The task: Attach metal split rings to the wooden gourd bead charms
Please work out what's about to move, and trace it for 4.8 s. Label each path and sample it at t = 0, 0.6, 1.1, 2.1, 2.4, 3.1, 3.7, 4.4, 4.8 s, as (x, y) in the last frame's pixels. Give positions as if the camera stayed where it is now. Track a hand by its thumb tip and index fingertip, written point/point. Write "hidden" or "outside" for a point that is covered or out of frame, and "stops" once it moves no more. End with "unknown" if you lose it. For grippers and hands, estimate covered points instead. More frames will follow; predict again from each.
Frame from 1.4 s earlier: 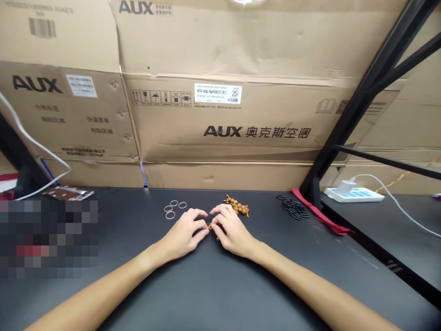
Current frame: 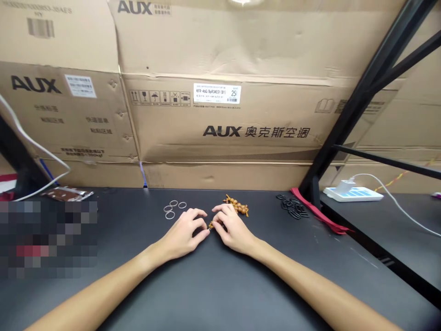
wooden gourd bead charm: (212, 224) (212, 225) (218, 228) (216, 190) stops
metal split ring: (182, 205) (182, 205) (182, 205) (182, 205) (182, 205) (198, 211) (199, 212) (202, 217) (202, 219)
left hand: (207, 231)/(206, 234) (204, 229)/(207, 233) (204, 228)/(206, 233) (206, 231)/(205, 219) (206, 231)/(205, 219) (206, 230)/(206, 220) (204, 228)/(205, 218) (199, 225)/(204, 223) (200, 224)/(205, 222)
right hand: (215, 223)/(215, 227) (215, 223)/(214, 227) (213, 229)/(214, 232) (212, 230)/(209, 215) (212, 229)/(209, 215) (223, 215)/(222, 204) (225, 218)/(217, 212) (226, 219)/(220, 217) (223, 219)/(218, 220)

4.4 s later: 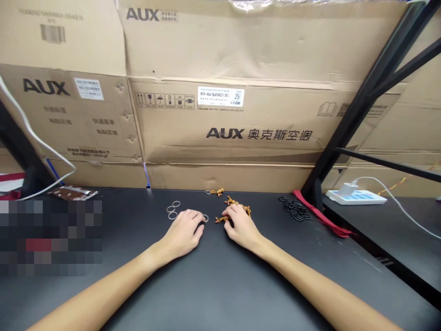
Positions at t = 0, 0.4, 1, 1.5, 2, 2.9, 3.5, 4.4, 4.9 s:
wooden gourd bead charm: (223, 218) (222, 219) (221, 224) stops
metal split ring: (205, 218) (205, 219) (205, 225) (207, 222) (209, 225) (210, 226) (210, 226) hidden hidden
left hand: (202, 225)/(206, 224) (202, 225)/(207, 222) (204, 224)/(204, 230) (205, 221)/(205, 227) (208, 224)/(208, 231) (210, 227)/(209, 234) stops
right hand: (229, 220)/(222, 218) (225, 220)/(221, 220) (221, 224)/(218, 227) (218, 227)/(216, 229) (216, 228)/(214, 231) (213, 228)/(216, 233) (214, 227)/(215, 232) (216, 226)/(215, 230) (217, 224)/(217, 228)

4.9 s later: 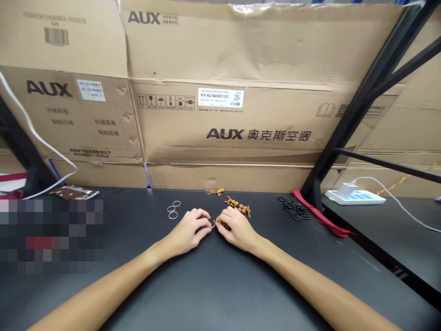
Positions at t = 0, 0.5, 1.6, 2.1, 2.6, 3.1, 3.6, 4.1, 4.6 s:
wooden gourd bead charm: (218, 224) (217, 226) (204, 190) stops
metal split ring: (173, 215) (173, 215) (173, 215) (173, 215) (185, 217) (197, 219) (210, 221) stops
left hand: (210, 229)/(211, 233) (210, 231)/(210, 234) (207, 228)/(206, 215) (206, 228)/(206, 216) (208, 231)/(208, 221) (207, 226)/(200, 222) (209, 232)/(215, 224) (205, 224)/(209, 229) (207, 226)/(211, 227)
right hand: (217, 224)/(217, 228) (216, 225)/(217, 229) (212, 231)/(210, 216) unknown

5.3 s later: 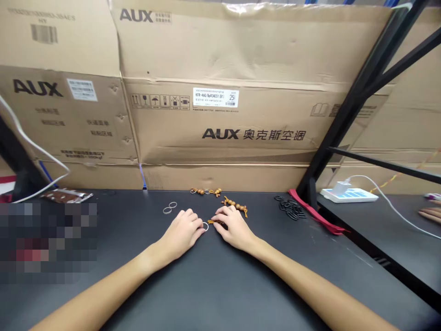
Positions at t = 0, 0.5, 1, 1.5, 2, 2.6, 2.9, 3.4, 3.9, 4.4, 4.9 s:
right hand: (215, 223)/(211, 222) (215, 227)/(215, 228) (214, 224)/(215, 226) (213, 227)/(214, 229) (211, 226)/(214, 231) (215, 229)/(217, 234) (213, 229)/(215, 232) (215, 227)/(216, 231) (214, 226)/(215, 229) (211, 231)/(212, 234) (211, 231)/(212, 233)

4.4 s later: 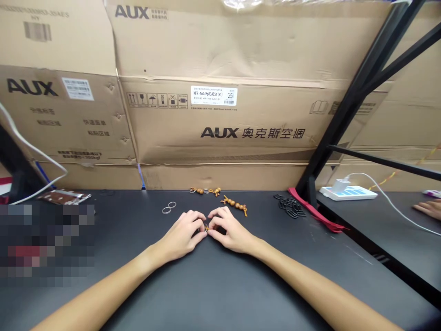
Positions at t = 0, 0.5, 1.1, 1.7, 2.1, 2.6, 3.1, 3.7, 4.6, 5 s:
wooden gourd bead charm: (214, 227) (215, 227) (215, 227) (215, 223) (195, 192) stops
metal split ring: (207, 229) (207, 229) (206, 230) (206, 227) (189, 193) stops
wooden gourd bead charm: (229, 201) (229, 201) (229, 201) (229, 201) (229, 201) (229, 201) (229, 201) (229, 201) (210, 224) (209, 223)
metal split ring: (166, 211) (166, 211) (166, 211) (166, 211) (166, 211) (166, 211) (166, 211) (180, 216) (203, 225) (201, 224)
left hand: (205, 232)/(202, 236) (204, 229)/(203, 235) (205, 233)/(203, 236) (209, 237)/(205, 239) (203, 231)/(203, 216) (204, 232)/(203, 216) (204, 231)/(203, 217) (203, 228)/(198, 214) (201, 225)/(202, 225) (199, 224)/(200, 228)
right hand: (210, 231)/(212, 233) (210, 231)/(211, 233) (211, 230)/(211, 232) (211, 226)/(219, 236) (210, 232)/(208, 216) unknown

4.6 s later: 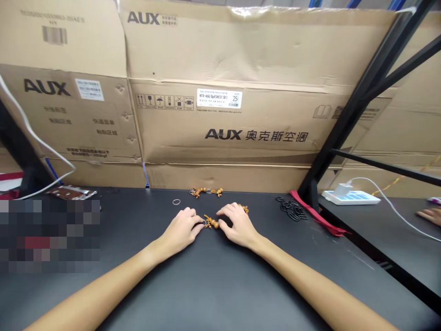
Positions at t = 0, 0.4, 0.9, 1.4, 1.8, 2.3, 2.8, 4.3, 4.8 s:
left hand: (203, 224)/(204, 224) (201, 223)/(203, 227) (203, 224)/(202, 230) (203, 223)/(202, 229) (204, 224)/(203, 230) (203, 224)/(206, 228) (205, 226)/(207, 229) (208, 223)/(208, 230) (210, 231)/(206, 235)
right hand: (222, 221)/(217, 218) (219, 225)/(214, 220) (219, 224)/(216, 224) (218, 229)/(214, 223) (218, 226)/(215, 225) (216, 227)/(214, 225) (215, 227)/(213, 225) (213, 231)/(211, 230) (214, 227)/(212, 227)

